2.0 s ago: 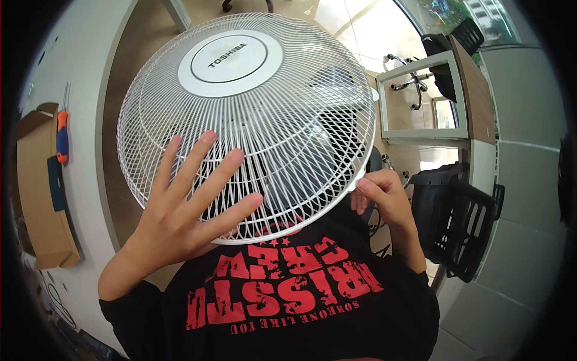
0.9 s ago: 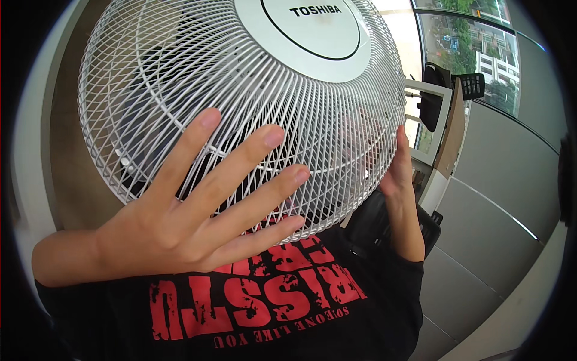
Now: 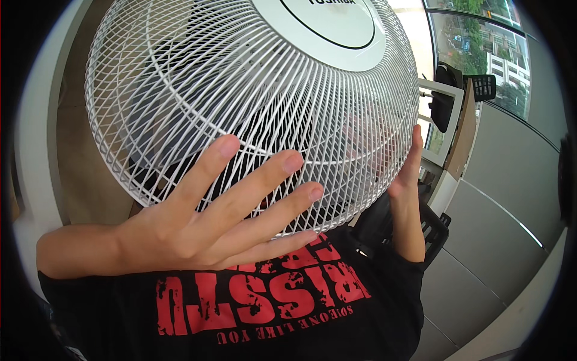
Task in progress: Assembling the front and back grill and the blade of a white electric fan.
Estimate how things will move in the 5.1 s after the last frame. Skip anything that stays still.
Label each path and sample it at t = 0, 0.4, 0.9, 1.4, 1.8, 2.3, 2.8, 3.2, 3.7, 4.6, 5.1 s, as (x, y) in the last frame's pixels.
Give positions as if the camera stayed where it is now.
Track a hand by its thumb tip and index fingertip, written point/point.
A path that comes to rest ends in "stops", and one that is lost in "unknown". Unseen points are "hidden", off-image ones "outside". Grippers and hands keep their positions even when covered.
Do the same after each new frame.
white Toshiba pedestal fan: (254, 95) (254, 99) (255, 96) (253, 104) (271, 104) (267, 102) (268, 92) (259, 82) (259, 79) (257, 76) (294, 83)
left hand: (261, 219)/(324, 230) (261, 226)/(319, 237) (265, 241)/(322, 235) unknown
right hand: (418, 124)/(375, 112) (421, 129)/(375, 115) (418, 131)/(379, 113) (416, 134)/(379, 119) (408, 160)/(370, 136) (391, 162)/(352, 136) (401, 148)/(368, 122) (437, 48)/(412, 28) outside (408, 124)/(416, 97) (405, 129)/(390, 104)

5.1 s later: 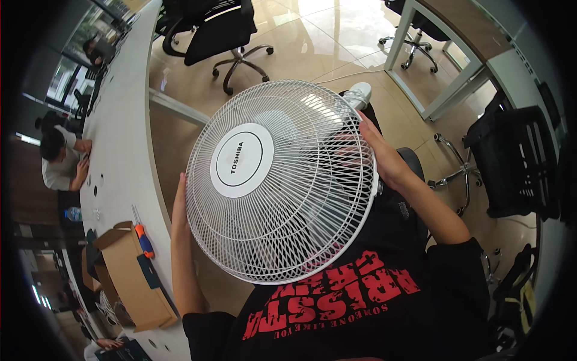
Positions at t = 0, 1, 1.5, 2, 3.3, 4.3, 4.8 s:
white Toshiba pedestal fan: (280, 182) (288, 178) (286, 178) (280, 181) (153, 150) (146, 123) (146, 108)
left hand: (183, 174)/(201, 172) (186, 169)/(206, 169) (185, 170)/(204, 168) (179, 179)/(200, 177) (52, 236)/(55, 230) (25, 172)/(28, 172) unknown
right hand: (361, 121)/(354, 112) (385, 134)/(355, 133) (361, 139)/(357, 124) (325, 145)/(309, 117) (214, 141)/(199, 113) (210, 137)/(203, 106) (209, 127)/(206, 96)

